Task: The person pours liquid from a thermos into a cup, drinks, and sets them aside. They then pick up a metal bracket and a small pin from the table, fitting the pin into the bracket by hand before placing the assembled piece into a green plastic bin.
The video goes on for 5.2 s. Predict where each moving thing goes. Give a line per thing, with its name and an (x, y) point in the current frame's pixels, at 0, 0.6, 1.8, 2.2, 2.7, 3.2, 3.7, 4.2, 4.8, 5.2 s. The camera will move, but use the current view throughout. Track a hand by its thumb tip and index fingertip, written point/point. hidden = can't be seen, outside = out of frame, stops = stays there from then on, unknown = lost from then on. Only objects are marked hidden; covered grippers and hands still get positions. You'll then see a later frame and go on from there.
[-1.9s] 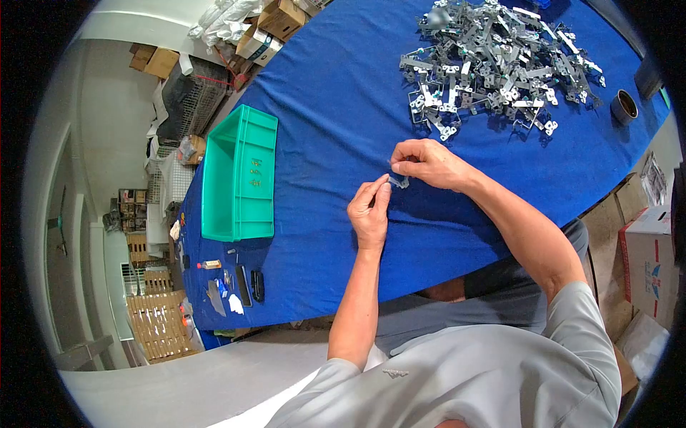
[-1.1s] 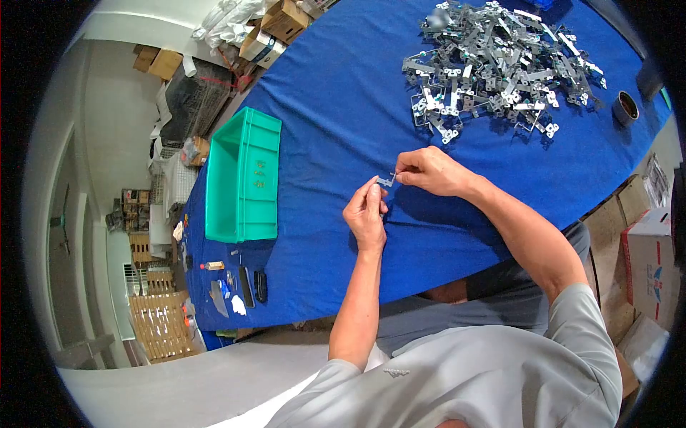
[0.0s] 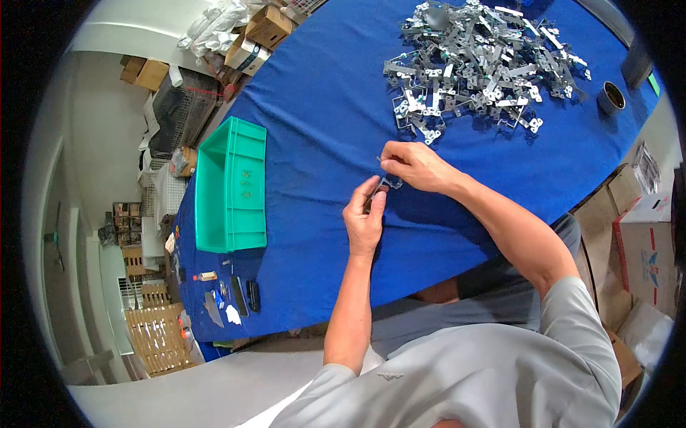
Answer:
bent metal bracket: (389, 184) (365, 177) (372, 176) (361, 176) (368, 176) (374, 177) (365, 176) (368, 175) (376, 176) (365, 175)
small metal pin: (379, 159) (374, 173) (376, 150) (375, 172) stops
left hand: (381, 191)/(376, 176) (360, 186)/(361, 176) (369, 188)/(364, 176) (357, 187)/(357, 176) (367, 188)/(361, 176) (376, 189)/(368, 177) (359, 186)/(358, 176) (366, 186)/(361, 175) (375, 188)/(368, 175) (359, 186)/(359, 175)
right hand: (383, 163)/(387, 162) (381, 177)/(385, 177) (381, 156)/(384, 158) (380, 175)/(385, 177) (384, 172)/(389, 170) (381, 169)/(383, 161) (381, 175)/(385, 177) (385, 174)/(389, 171) (383, 168)/(385, 162) (381, 173)/(385, 175)

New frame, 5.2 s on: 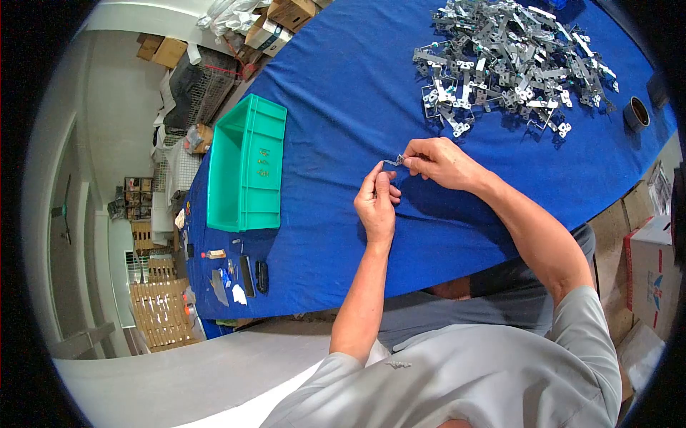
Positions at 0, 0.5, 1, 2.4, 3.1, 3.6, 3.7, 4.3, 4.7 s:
left hand: (382, 173)/(382, 162) (390, 175)/(384, 163) (400, 177)/(393, 163) (400, 177)/(394, 163) (387, 172)/(384, 162) (400, 176)/(391, 163) (401, 177)/(393, 165) (384, 172)/(385, 163) (393, 174)/(386, 163)
right hand: (407, 162)/(410, 164) (410, 162)/(414, 158) (407, 157)/(408, 148) (409, 157)/(410, 149) (409, 165)/(413, 162) (410, 161)/(411, 153) (408, 151)/(410, 144) (406, 165)/(411, 167) (409, 160)/(415, 157)

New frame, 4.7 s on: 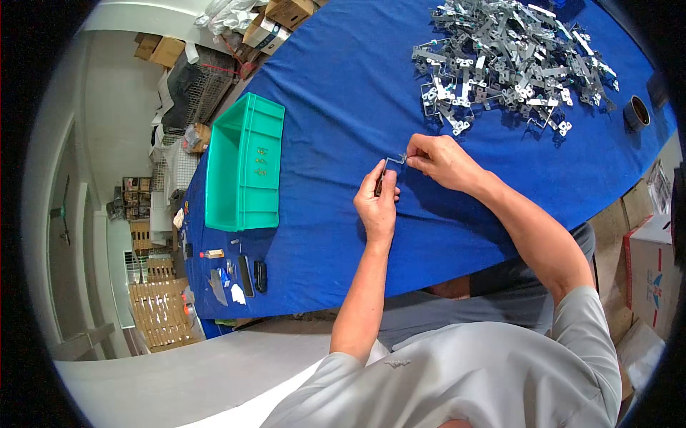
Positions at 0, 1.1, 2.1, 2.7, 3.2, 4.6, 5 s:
small metal pin: (404, 156) (400, 157) (406, 138) (401, 157) stops

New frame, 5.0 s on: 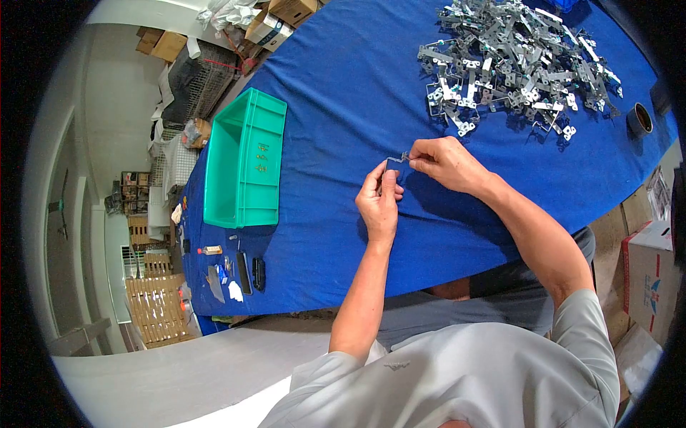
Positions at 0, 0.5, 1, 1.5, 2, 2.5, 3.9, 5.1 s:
bent metal bracket: (392, 159) (397, 160) (402, 161) (399, 162) (390, 160) (396, 160) (393, 182) (395, 168)
small metal pin: (406, 157) (409, 157) (407, 156) (412, 134) (403, 156) (409, 156) (401, 172) (406, 159)
left hand: (391, 171)/(389, 162) (397, 173)/(390, 163) (402, 174)/(392, 162) (395, 173)/(391, 163) (383, 170)/(384, 161) (397, 173)/(388, 161) (377, 174)/(377, 163) (388, 175)/(387, 157)
right hand: (414, 164)/(417, 160) (414, 162)/(419, 157) (413, 161)/(416, 155) (415, 146)/(417, 145) (411, 161)/(414, 161) (415, 162)/(418, 159) (410, 176)/(414, 172) (413, 163)/(418, 160)

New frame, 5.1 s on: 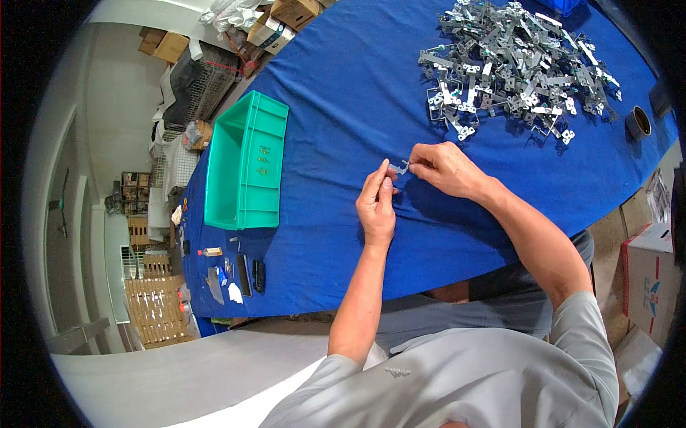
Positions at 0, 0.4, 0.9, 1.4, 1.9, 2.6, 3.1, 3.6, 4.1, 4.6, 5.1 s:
bent metal bracket: (396, 171) (403, 173) (410, 176) (389, 169) (397, 170) (391, 169) (391, 171) (404, 173) (387, 168) (391, 168) (403, 171)
left hand: (389, 178)/(387, 160) (393, 179)/(394, 166) (399, 179)/(401, 167) (379, 175)/(384, 165) (388, 178)/(389, 165) (384, 176)/(386, 165) (384, 176)/(384, 164) (394, 180)/(395, 167) (380, 174)/(383, 163) (384, 175)/(384, 163) (392, 179)/(394, 165)

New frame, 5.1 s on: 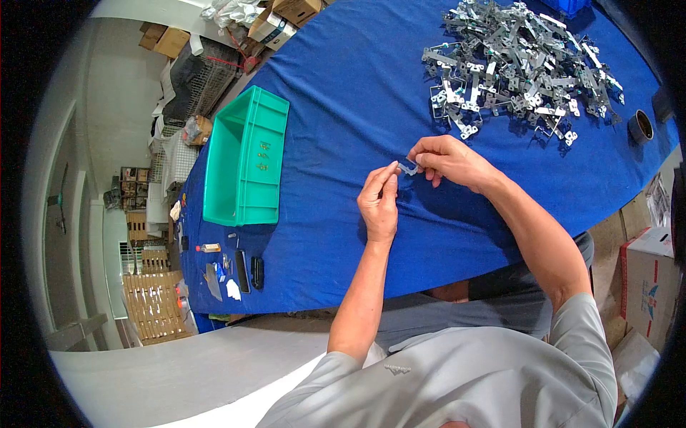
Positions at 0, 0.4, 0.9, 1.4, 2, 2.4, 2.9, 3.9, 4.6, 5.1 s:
small metal pin: (411, 160) (415, 136) (406, 163) (412, 161) (414, 138) (405, 162) (408, 161) (407, 155) (411, 159) (414, 139)
right hand: (415, 159)/(414, 164) (416, 143)/(416, 147) (410, 168)/(415, 173) (416, 165)/(419, 164) (416, 148)/(418, 150) (412, 167)/(415, 167) (414, 167)/(418, 166) (415, 158)/(417, 162) (416, 164)/(421, 159) (417, 143)/(419, 145)

